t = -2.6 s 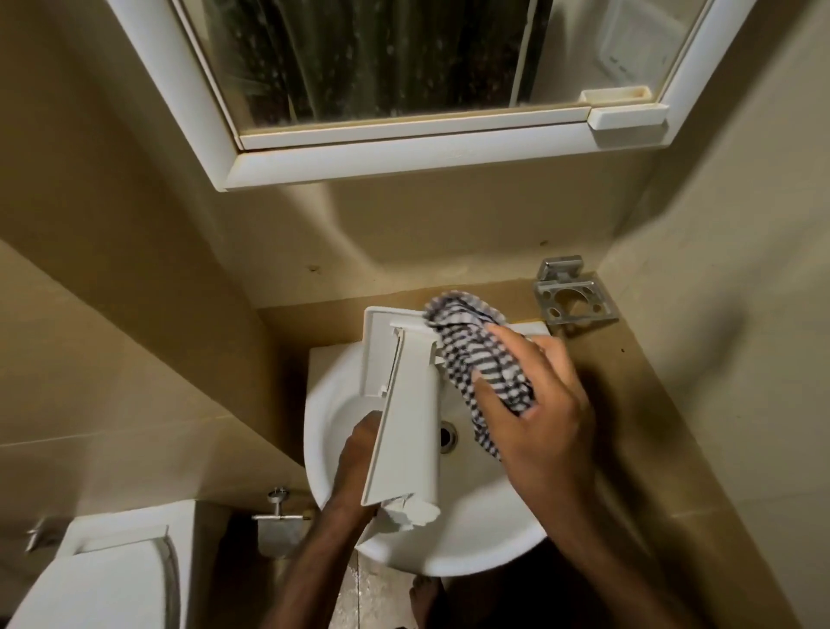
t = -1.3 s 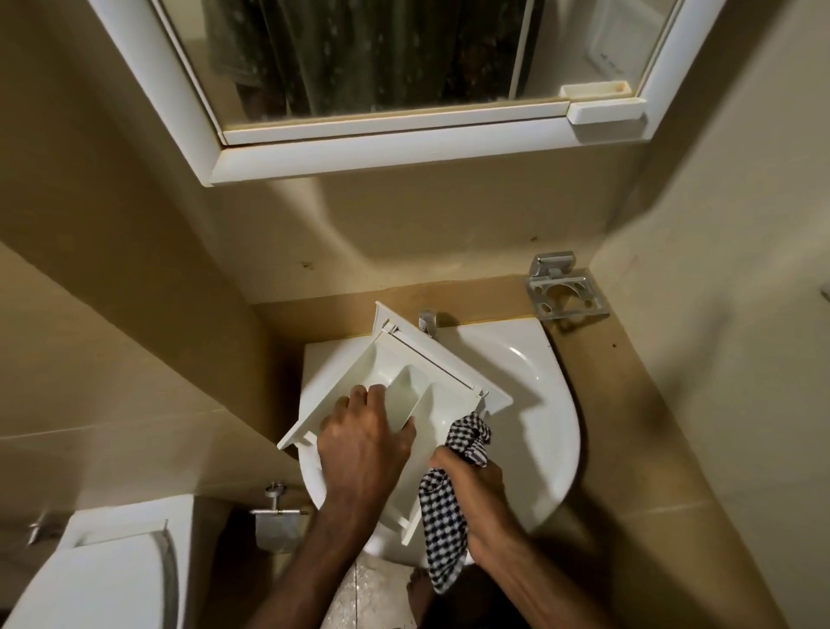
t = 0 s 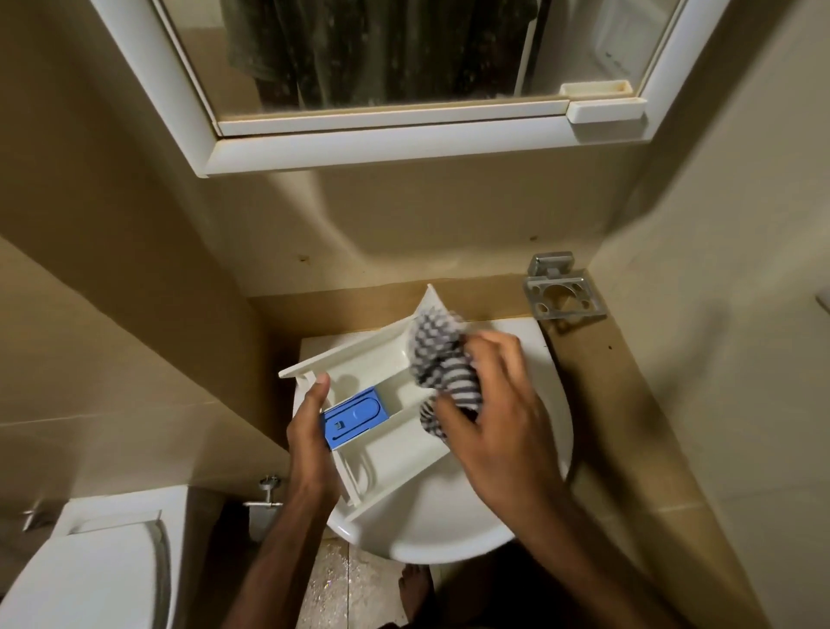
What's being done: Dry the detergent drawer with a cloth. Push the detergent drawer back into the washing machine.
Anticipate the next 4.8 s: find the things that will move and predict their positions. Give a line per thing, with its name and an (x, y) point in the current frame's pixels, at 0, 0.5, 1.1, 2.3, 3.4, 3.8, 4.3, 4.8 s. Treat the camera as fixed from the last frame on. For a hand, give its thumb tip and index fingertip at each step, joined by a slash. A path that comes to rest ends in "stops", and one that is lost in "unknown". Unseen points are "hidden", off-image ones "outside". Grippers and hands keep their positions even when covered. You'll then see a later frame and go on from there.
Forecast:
white detergent drawer with blue insert: (383, 409) (403, 443) (395, 421) (385, 429) (363, 444) (296, 583) outside outside
black and white checked cloth: (441, 363) (382, 392) (441, 370) (522, 329) (549, 292) (549, 292) hidden hidden
left hand: (327, 374)/(344, 378) (357, 374)/(379, 389) (352, 352)/(357, 371) (339, 363)/(311, 416) (278, 400)/(290, 432) (174, 555)/(230, 536) outside outside
right hand: (433, 396)/(448, 340) (398, 369)/(407, 386) (464, 355)/(461, 347) (555, 327)/(560, 302) (506, 349)/(493, 344) (377, 518)/(368, 525) outside outside

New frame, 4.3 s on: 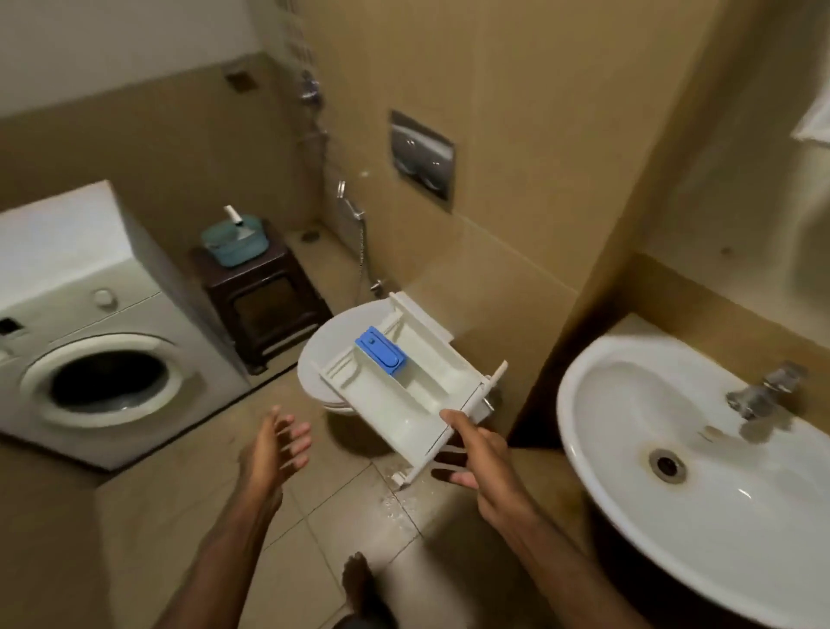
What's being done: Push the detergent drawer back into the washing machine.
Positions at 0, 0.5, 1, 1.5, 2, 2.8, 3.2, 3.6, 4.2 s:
white detergent drawer with blue insert: (409, 385) (198, 380) (95, 405) (23, 350) outside outside outside outside outside
left hand: (281, 413)/(299, 427) (165, 462)/(189, 468) (57, 394)/(113, 422) outside/(39, 371) outside outside outside outside outside
right hand: (433, 417)/(433, 428) (185, 405)/(219, 418) (57, 402)/(87, 423) outside/(13, 392) (70, 332)/(68, 350) outside outside outside/(1, 277) outside

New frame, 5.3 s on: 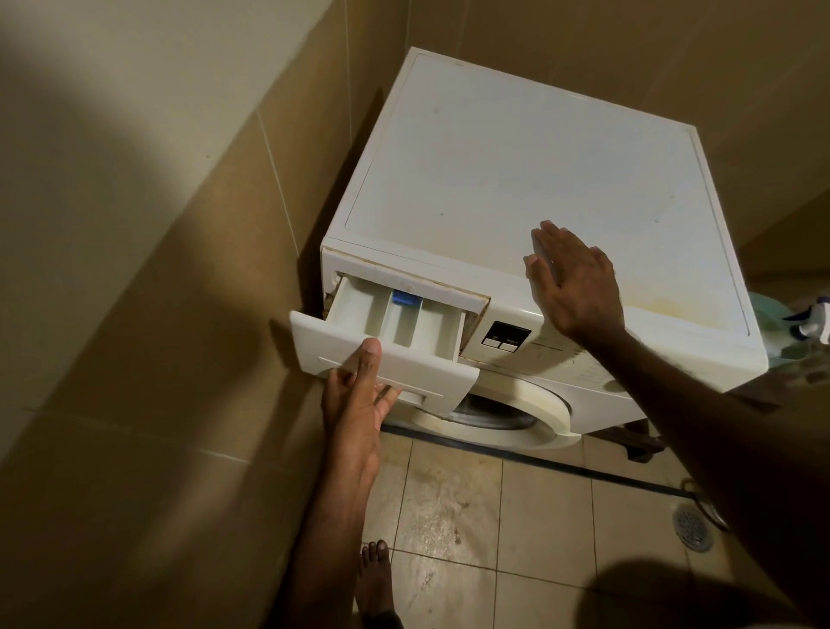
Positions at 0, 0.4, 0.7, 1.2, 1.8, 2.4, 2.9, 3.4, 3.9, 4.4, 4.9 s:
white detergent drawer with blue insert: (389, 340) (407, 306) (403, 309) (400, 305) (401, 306) (385, 357) (391, 333) (400, 308) (401, 306) (397, 315) (380, 363)
left hand: (376, 354)/(358, 345) (401, 281)/(391, 293) (383, 283)/(388, 292) (360, 335)/(388, 338) (405, 297)/(400, 296) (372, 409)/(361, 390) (392, 342)/(376, 326) (404, 299)/(400, 298) (391, 292)/(392, 285) (389, 301)/(385, 295) (361, 399)/(357, 376)

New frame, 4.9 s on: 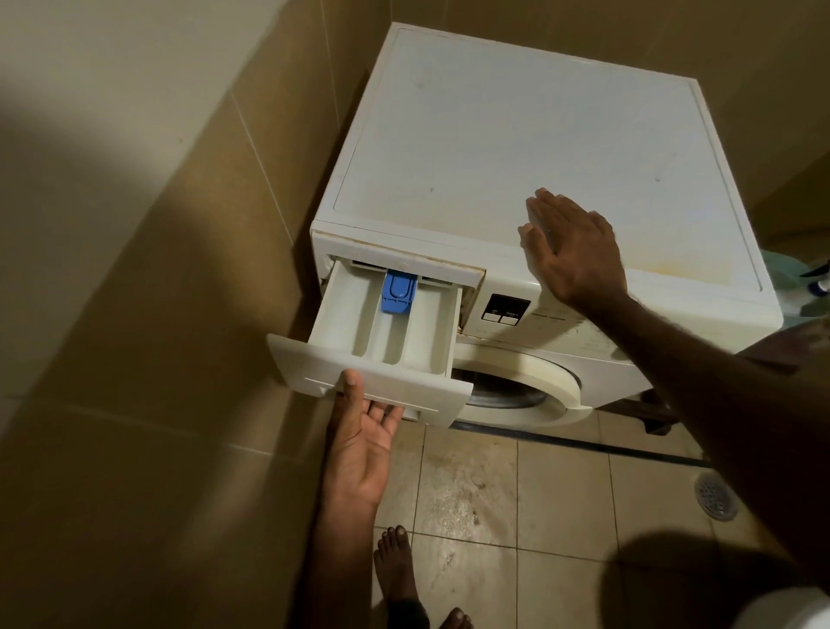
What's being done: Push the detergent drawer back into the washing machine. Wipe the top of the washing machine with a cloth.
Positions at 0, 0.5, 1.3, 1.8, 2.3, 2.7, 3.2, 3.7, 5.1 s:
white detergent drawer with blue insert: (379, 344) (392, 298) (423, 267) stops
maroon and white checked cloth: hidden hidden (724, 290) (724, 290) (724, 290) (724, 290) (730, 289) (747, 276) (783, 279)
left hand: (359, 378)/(357, 359) (380, 288)/(381, 282) (490, 251)/(464, 235) (795, 301)/(775, 270) outside (793, 294)/(764, 278) (748, 293)/(729, 267) (770, 290)/(743, 290) (606, 225)/(610, 218)
right hand: (534, 226)/(533, 205) (534, 227)/(538, 203) (575, 237)/(584, 211) outside outside outside outside outside (822, 254)/(829, 237)

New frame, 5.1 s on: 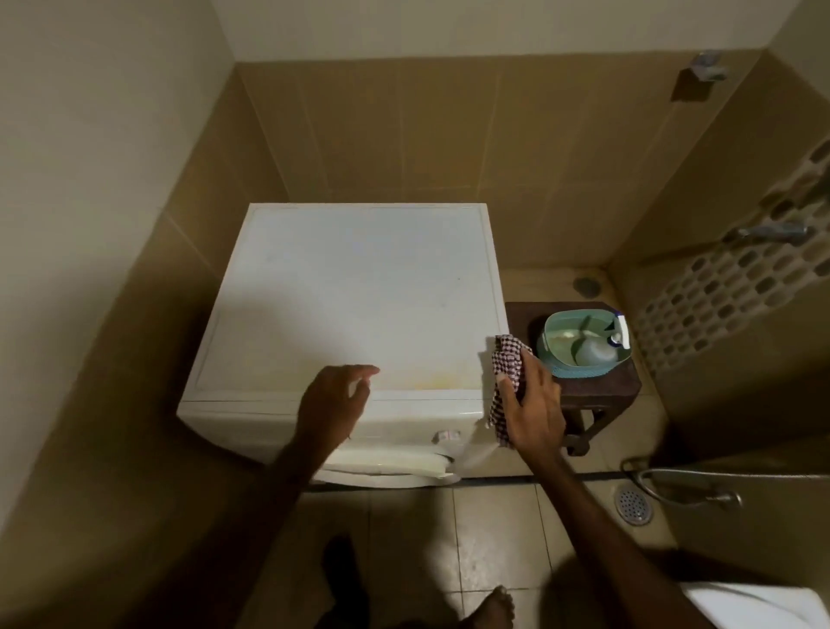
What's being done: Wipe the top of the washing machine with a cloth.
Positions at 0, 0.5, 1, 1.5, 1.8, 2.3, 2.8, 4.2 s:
maroon and white checked cloth: (507, 383) (432, 363) (504, 365) (360, 389) (490, 337) (416, 395) (386, 393) (273, 375)
left hand: (364, 380)/(373, 369) (269, 366)/(284, 355) (265, 371)/(282, 360) (265, 370)/(283, 358) (265, 372)/(285, 359) (264, 368)/(284, 357) (265, 369)/(285, 357) (175, 394)/(186, 370)
right hand: (507, 373)/(526, 351) (400, 376)/(426, 352) (487, 377)/(515, 365) (362, 411)/(377, 381) (477, 348)/(499, 330) (422, 408)/(439, 377) (369, 419)/(386, 384) (263, 399)/(271, 365)

